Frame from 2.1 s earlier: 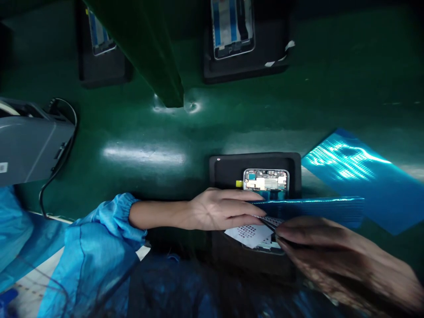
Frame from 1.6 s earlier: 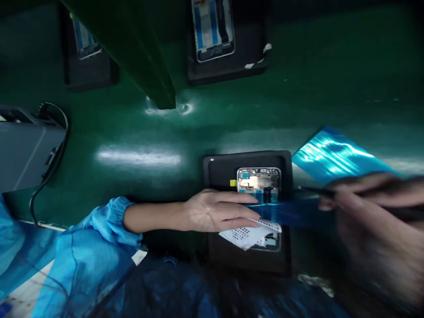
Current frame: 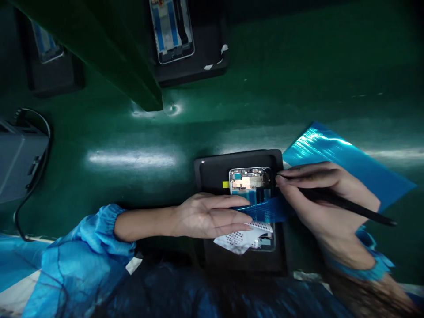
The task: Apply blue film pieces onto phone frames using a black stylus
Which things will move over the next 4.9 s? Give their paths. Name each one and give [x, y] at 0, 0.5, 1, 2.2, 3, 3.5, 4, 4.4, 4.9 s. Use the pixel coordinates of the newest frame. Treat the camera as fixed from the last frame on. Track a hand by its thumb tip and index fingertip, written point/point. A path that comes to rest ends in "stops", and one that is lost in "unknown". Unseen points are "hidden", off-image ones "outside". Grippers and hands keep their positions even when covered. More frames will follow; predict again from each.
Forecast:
black stylus: [338, 201] [339, 198] [322, 211] hidden hidden outside [349, 205] [346, 213] [305, 202]
blue film strip with white and red sticker sheets: [257, 218] [257, 218] [256, 219] [277, 220] [261, 192] [255, 186] [254, 188] [254, 189] [246, 189]
black tray with phone frame: [242, 208] [242, 208] [242, 208] hidden [360, 57] hidden hidden hidden hidden
left hand: [245, 227]/[248, 221] [248, 229]/[248, 219] [244, 230]/[248, 218] [240, 219]/[234, 200] [223, 191]/[216, 180] [235, 189]/[229, 182] [233, 192]/[232, 187] [234, 190]/[231, 185] [234, 193]/[233, 189]
right hand: [273, 180]/[288, 189] [274, 178]/[291, 187] [271, 183]/[274, 193] unknown

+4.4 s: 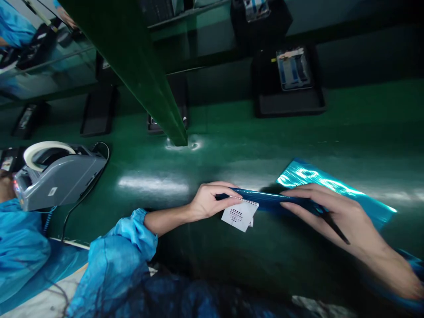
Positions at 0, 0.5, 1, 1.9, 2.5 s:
black stylus: [330, 222] [299, 214] [294, 222] [282, 220] [280, 218]
blue film strip with white and red sticker sheets: [260, 204] [253, 204] [251, 203] [250, 206] [247, 205]
right hand: [283, 204]/[279, 196] [270, 200]/[268, 192] [264, 204]/[262, 199] [261, 205]/[259, 208] [261, 203]/[259, 206]

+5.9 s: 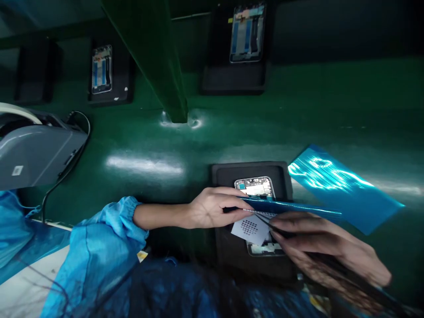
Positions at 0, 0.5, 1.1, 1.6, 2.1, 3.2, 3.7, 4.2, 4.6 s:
black stylus: hidden hidden [364, 223] [329, 189] [326, 192] [360, 197] [392, 215] [357, 268] [337, 297]
blue film strip with white and red sticker sheets: [272, 212] [271, 213] [270, 224] [268, 227] [265, 226] [269, 228] [273, 228] [298, 194] [275, 166]
black tray with phone frame: [255, 219] [255, 219] [255, 219] [255, 219] [255, 219] [255, 219] [255, 219] [255, 219] [268, 227]
left hand: [250, 210]/[250, 209] [247, 211]/[251, 210] [252, 220]/[251, 220] [250, 225]/[249, 224] [250, 224]/[249, 224] [246, 222]/[249, 224] [246, 224]/[253, 227] [239, 180]/[231, 179] [228, 164]/[217, 166]

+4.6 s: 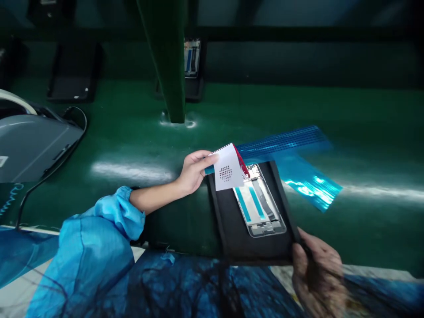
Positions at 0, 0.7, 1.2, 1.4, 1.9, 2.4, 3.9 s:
black stylus: [311, 263] [308, 105] [289, 153] [278, 179] [285, 165] [256, 158] [277, 178]
blue film strip with white and red sticker sheets: [258, 155] [255, 182] [253, 200] [254, 202] [246, 190] [241, 182] [239, 179]
black tray with phone frame: [255, 210] [276, 79] [278, 56] stops
right hand: [287, 244]/[293, 223] [329, 73]/[322, 88] unknown

